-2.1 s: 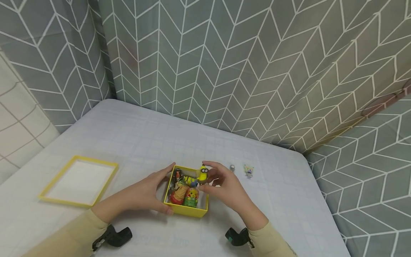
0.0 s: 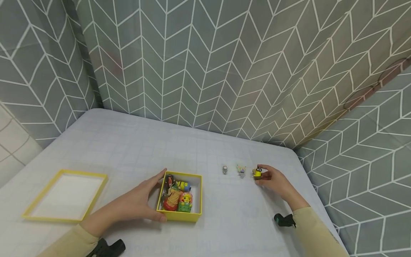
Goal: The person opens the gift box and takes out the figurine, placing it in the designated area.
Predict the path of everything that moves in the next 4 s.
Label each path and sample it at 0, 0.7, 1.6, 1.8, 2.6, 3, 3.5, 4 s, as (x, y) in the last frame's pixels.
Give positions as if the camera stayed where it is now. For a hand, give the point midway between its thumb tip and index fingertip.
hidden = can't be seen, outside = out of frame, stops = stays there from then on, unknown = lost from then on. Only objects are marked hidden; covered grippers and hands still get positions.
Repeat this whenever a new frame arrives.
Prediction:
right hand: (256, 174) (255, 175) (248, 167) (234, 171) (189, 194) (183, 202) stops

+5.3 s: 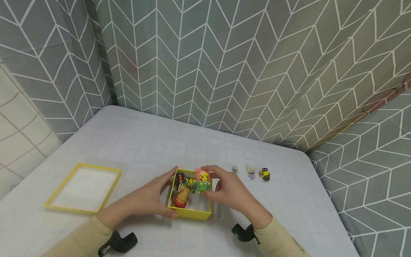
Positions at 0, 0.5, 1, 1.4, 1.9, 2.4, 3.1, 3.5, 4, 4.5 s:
green and pink Pikachu figurine: (203, 181) (215, 180) (235, 181) (253, 181) (277, 177) (292, 176) (289, 175) stops
right hand: (200, 183) (213, 182) (231, 183) (249, 183) (273, 178) (289, 176) (285, 175) stops

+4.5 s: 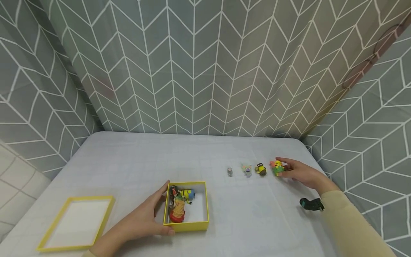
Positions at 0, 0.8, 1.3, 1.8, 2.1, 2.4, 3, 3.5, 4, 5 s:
red and tan figurine: (178, 211) (178, 211) (178, 211) (178, 211) (178, 211) (178, 211) (182, 211) (182, 212) (182, 211) (184, 197)
right hand: (277, 168) (287, 163) (267, 159) (213, 179) (185, 195) (174, 207) (177, 214) (175, 217) (174, 215) (175, 199)

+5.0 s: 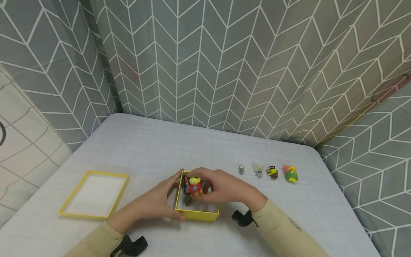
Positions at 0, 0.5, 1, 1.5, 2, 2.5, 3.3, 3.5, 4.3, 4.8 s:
red and tan figurine: (196, 188) (205, 174) (218, 178) (234, 183) (243, 189) (249, 192) (249, 196) (249, 196) (247, 196) (247, 194)
right hand: (191, 190) (199, 174) (211, 179) (230, 183) (240, 190) (245, 192) (245, 197) (245, 197) (243, 195) (242, 194)

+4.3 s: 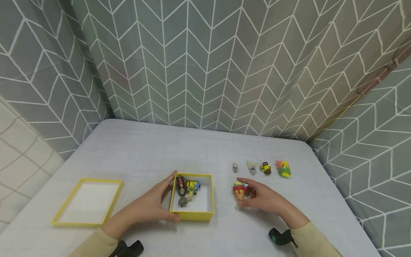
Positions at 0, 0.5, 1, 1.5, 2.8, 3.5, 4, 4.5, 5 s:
right hand: (237, 192) (236, 192) (238, 181) (209, 181) (179, 204) (176, 203) (181, 205) (183, 206) (179, 197)

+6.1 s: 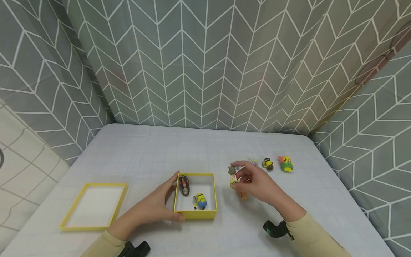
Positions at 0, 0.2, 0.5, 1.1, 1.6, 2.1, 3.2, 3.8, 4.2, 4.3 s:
gray-headed cream figurine: (233, 176) (240, 176) (249, 178) (262, 181) (263, 184) (264, 186) (268, 185) hidden hidden hidden
right hand: (230, 177) (238, 178) (249, 179) (262, 180) (264, 184) (263, 185) (268, 178) (249, 176) (229, 180) (224, 182)

